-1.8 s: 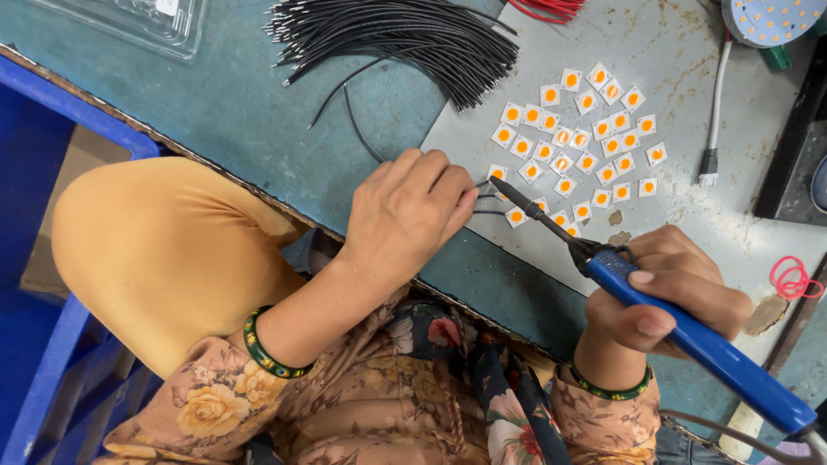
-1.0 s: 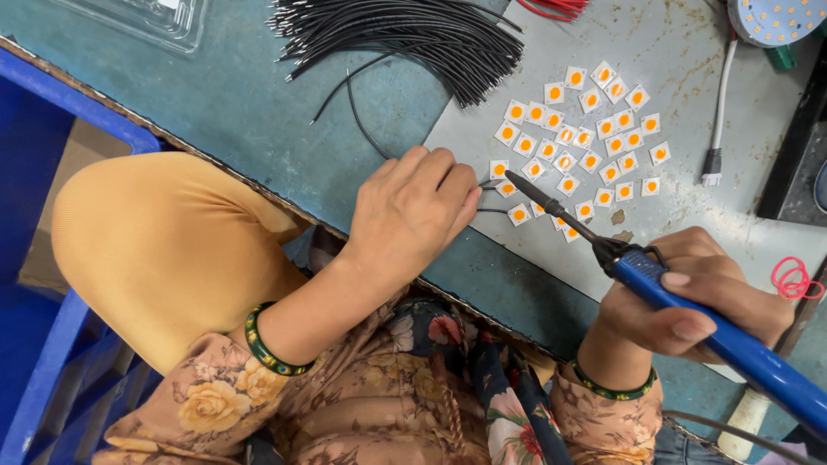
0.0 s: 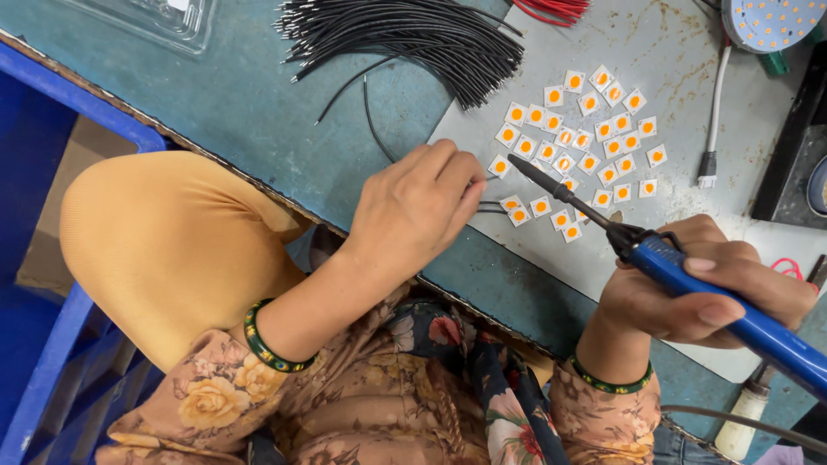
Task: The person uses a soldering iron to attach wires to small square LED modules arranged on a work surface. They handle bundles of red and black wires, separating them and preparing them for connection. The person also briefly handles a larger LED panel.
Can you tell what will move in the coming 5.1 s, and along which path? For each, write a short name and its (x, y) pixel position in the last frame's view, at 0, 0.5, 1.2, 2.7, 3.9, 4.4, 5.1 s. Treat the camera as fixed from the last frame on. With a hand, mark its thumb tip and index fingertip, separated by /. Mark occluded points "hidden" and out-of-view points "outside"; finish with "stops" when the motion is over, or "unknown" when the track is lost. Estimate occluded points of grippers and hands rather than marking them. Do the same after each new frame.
blue soldering iron: (669, 266) (640, 264) (633, 263) (676, 278) (793, 241) outside outside
small LED modules with black wires: (499, 204) (499, 203) (496, 203) (497, 212) (493, 221) (473, 117) outside
left hand: (477, 191)/(467, 185) (473, 182)/(460, 175) (471, 180)/(458, 174) (474, 188)/(462, 181) (462, 230)/(457, 223) (442, 154)/(438, 141) outside
right hand: (731, 293)/(728, 263) (681, 290)/(689, 257) (664, 290)/(679, 257) (743, 316)/(732, 280) outside/(818, 245) outside outside

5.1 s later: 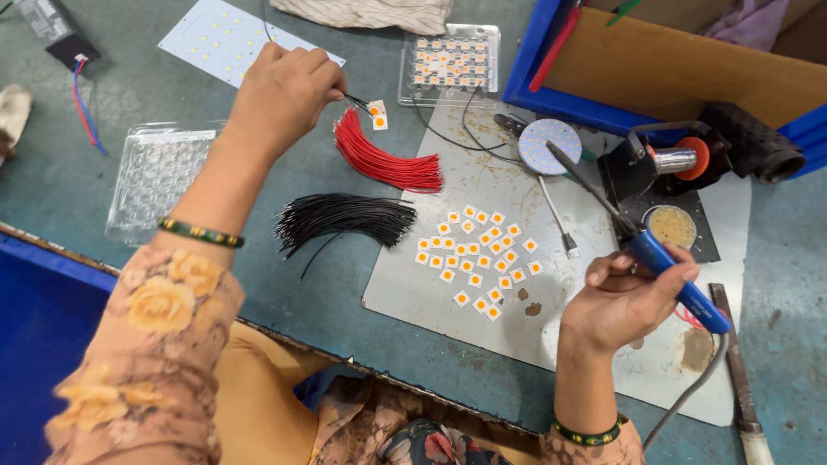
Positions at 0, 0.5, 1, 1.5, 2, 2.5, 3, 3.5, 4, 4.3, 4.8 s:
blue soldering iron: (650, 252) (648, 248) (640, 250) (655, 334) (659, 411) (703, 406) outside (802, 238) (779, 193) stops
small LED modules with black wires: (366, 110) (440, 157) (431, 165) stops
left hand: (344, 93)/(337, 91) (424, 147)/(420, 140) (357, 403)/(341, 393) (390, 437)/(384, 421) (387, 382)/(374, 367) (251, 361)/(254, 343) (282, 336)/(255, 322) (302, 387)/(281, 358) (318, 452)/(312, 427) (285, 423)/(311, 395) (247, 281)/(243, 292)
right hand: (701, 276)/(660, 252) (702, 275)/(669, 251) (696, 279)/(654, 256) (705, 378)/(671, 354) outside/(689, 436) outside/(738, 432) outside outside (736, 273)/(715, 270) (514, 366)/(512, 361) (294, 215)/(304, 160)

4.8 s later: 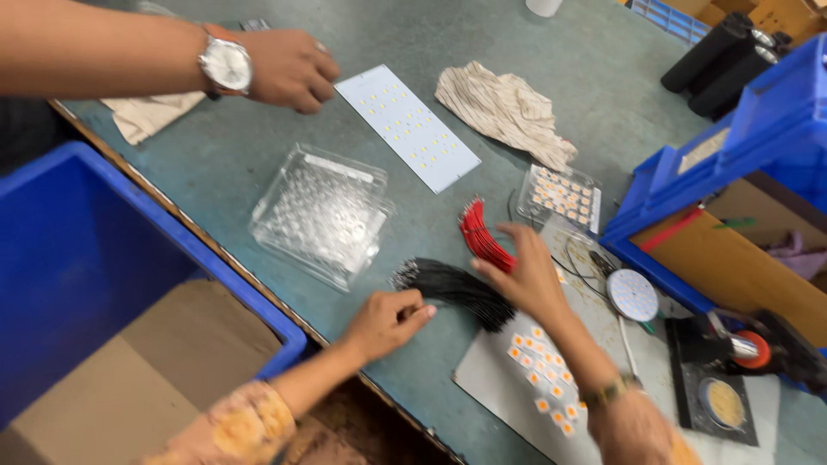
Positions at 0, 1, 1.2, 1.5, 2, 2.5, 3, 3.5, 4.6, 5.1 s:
white rectangular LED panel: (407, 129) (433, 122) (466, 154) (549, 272) (608, 378) (621, 395) (620, 398) (624, 397) outside outside
left hand: (432, 307)/(414, 314) (425, 298)/(409, 306) (426, 297)/(410, 305) (432, 305)/(416, 310) (416, 302)/(407, 309) (412, 289)/(404, 296) (410, 292)/(402, 299) (411, 292)/(401, 300) (412, 286)/(402, 293) (406, 289)/(398, 296)
right hand: (478, 267)/(502, 229) (476, 135)/(488, 132) (535, 205)/(535, 200) (635, 352)/(629, 350) outside outside outside outside outside outside

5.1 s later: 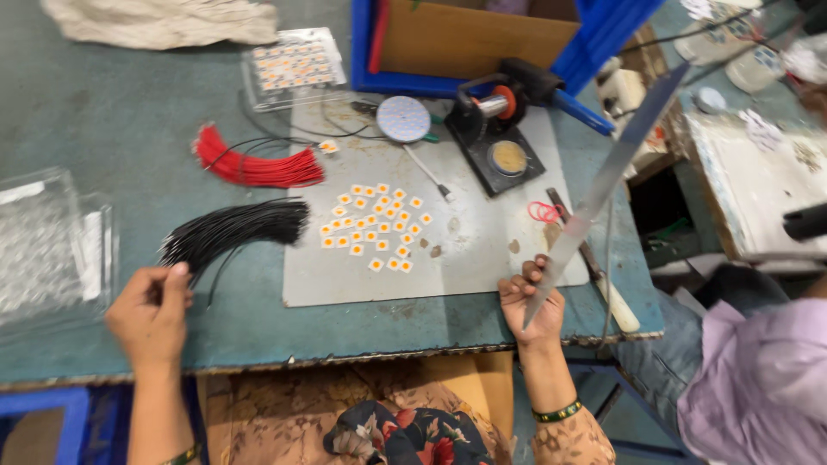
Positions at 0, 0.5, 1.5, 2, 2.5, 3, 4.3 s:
white rectangular LED panel: (605, 189) (591, 190) (573, 190) (570, 188) (566, 190) stops

